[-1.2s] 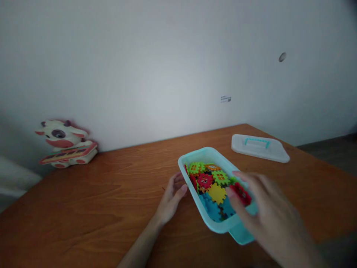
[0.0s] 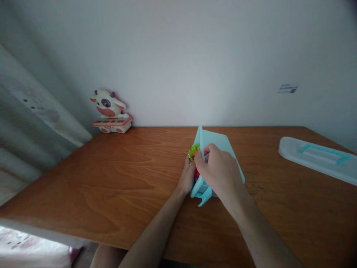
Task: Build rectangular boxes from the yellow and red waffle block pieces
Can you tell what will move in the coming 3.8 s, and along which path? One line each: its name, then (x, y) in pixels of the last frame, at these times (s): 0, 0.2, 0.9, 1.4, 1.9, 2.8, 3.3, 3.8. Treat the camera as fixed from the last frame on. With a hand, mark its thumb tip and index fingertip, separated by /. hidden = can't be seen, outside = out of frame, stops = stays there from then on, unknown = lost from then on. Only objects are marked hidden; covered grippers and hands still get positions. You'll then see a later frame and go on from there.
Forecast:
light blue plastic storage box: (218, 160) (213, 159) (211, 158) (215, 158) (227, 157) (261, 148) (272, 143) (330, 166)
pile of colorful waffle blocks: (195, 159) (193, 159) (187, 153) (186, 159) (193, 165) (214, 172) (214, 172) (214, 169)
right hand: (200, 151)/(203, 156) (199, 159)/(210, 151) (195, 174)/(217, 157) (198, 175)/(221, 155) (211, 176)/(234, 153) (253, 175)/(270, 148) (268, 170)/(287, 144) outside

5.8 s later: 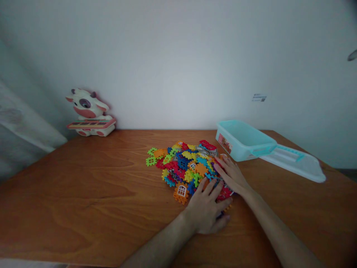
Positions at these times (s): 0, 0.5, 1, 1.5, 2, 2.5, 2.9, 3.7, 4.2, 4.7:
pile of colorful waffle blocks: (189, 168) (174, 165) (155, 159) (150, 156) (148, 159) (149, 158) (144, 160) (141, 160) (136, 164) (129, 164)
left hand: (230, 218)/(232, 199) (189, 216)/(195, 198) (141, 202)/(146, 184) (121, 190)/(121, 174) (127, 192)/(126, 177) (127, 194)/(132, 182) (132, 188)/(134, 179) (182, 179)/(182, 175) (153, 168)/(155, 164) (155, 172)/(155, 168)
right hand: (215, 166)/(214, 158) (192, 173)/(197, 161) (150, 181)/(163, 167) (121, 176)/(128, 165) (189, 163)/(192, 153) (195, 159)/(200, 150) (173, 170)/(179, 159) (191, 159)/(193, 153) (172, 157)/(178, 150) (169, 157)/(174, 150)

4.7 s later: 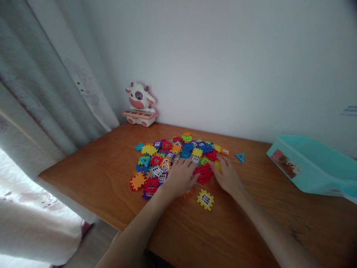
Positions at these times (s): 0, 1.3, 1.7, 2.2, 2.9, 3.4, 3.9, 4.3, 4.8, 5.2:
solid yellow waffle block: hidden (203, 175) (203, 178) (204, 178) (199, 157) (198, 158) (235, 176) (254, 186) (251, 191) (257, 197)
solid yellow waffle block: hidden hidden hidden hidden hidden hidden (229, 183) (239, 194) (232, 193) (235, 193)
left hand: (201, 177)/(198, 171) (190, 184)/(195, 181) (206, 181)/(205, 170) (204, 187)/(207, 174) (198, 162)/(197, 157) (198, 159)/(191, 154) (235, 179)/(229, 174) (242, 195)/(243, 183) (241, 202)/(233, 187) (237, 200)/(236, 192)
right hand: (212, 163)/(215, 156) (202, 180)/(203, 170) (222, 163)/(217, 156) (216, 158)/(214, 153) (225, 189)/(221, 183) (235, 185)/(231, 181) (240, 182)/(238, 175) (253, 182)/(250, 181) (251, 191)/(250, 182) (254, 190)/(256, 187)

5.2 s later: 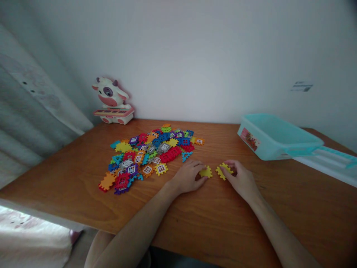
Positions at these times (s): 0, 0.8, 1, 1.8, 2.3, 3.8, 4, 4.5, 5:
solid yellow waffle block: (224, 171) (218, 174) (220, 175) (221, 178) (223, 179) (242, 165) (241, 165) (239, 164) (241, 167)
solid yellow waffle block: (206, 172) (209, 172) (210, 173) (212, 174) (213, 174) (237, 157) (235, 156) stops
left hand: (207, 177)/(208, 170) (207, 178)/(211, 175) (207, 178)/(211, 174) (209, 181)/(211, 176) (209, 180)/(212, 177) (169, 174)/(162, 161) (162, 172)/(158, 163) stops
right hand: (221, 166)/(224, 164) (220, 170)/(218, 167) (215, 179)/(213, 168) (219, 179)/(216, 173) (219, 179)/(217, 176) (234, 166)/(237, 162) (234, 166)/(236, 162) (236, 167)/(237, 161) (272, 151)/(296, 141)

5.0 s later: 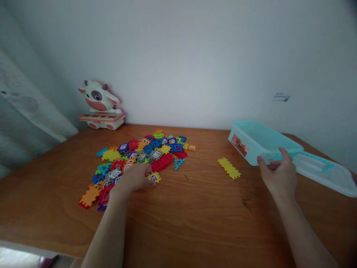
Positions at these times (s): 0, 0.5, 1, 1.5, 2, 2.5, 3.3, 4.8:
solid yellow waffle block: (233, 173) (233, 173) (233, 173) (233, 173) (226, 171) (227, 172) (226, 179) (223, 180)
solid yellow waffle block: (225, 164) (225, 164) (225, 164) (225, 164) (220, 163) (221, 164) (221, 170) (213, 175)
yellow waffle block with white window: (155, 178) (155, 177) (156, 177) (157, 177) (158, 179) (177, 167) (190, 169) (190, 173)
left hand: (153, 182)/(150, 174) (153, 182)/(150, 175) (154, 182)/(149, 176) (154, 183)/(151, 177) (157, 184)/(153, 178) (178, 165)/(172, 172) (191, 172)/(189, 167) (191, 175)/(190, 163)
right hand: (260, 157)/(280, 147) (267, 145)/(273, 145) (284, 152)/(281, 149) (275, 148)/(273, 144) (216, 168)/(221, 161) (223, 170)/(223, 166) (222, 171)/(223, 166) (214, 180)/(212, 171)

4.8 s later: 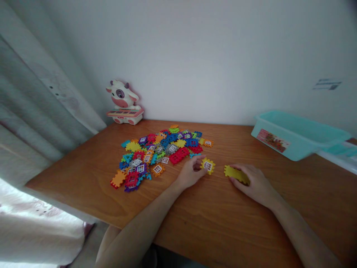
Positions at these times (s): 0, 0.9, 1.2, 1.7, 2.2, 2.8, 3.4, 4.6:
yellow waffle block with white window: (208, 166) (193, 171) stops
solid yellow waffle block: (181, 144) (181, 144) (181, 144) (182, 143) (182, 140) (208, 159) (226, 176) (220, 173)
left hand: (207, 170)/(206, 157) (191, 162)/(192, 158) (190, 156)/(187, 150) (192, 154)/(187, 148) (187, 150)/(186, 145) (204, 161)/(202, 152) (228, 184)/(228, 177) (211, 174)/(220, 171)
right hand: (232, 177)/(230, 168) (230, 177)/(230, 167) (230, 177)/(229, 168) (229, 177)/(230, 168) (229, 177)/(230, 168) (229, 179)/(228, 169) (231, 177)/(223, 175) (228, 184)/(229, 168)

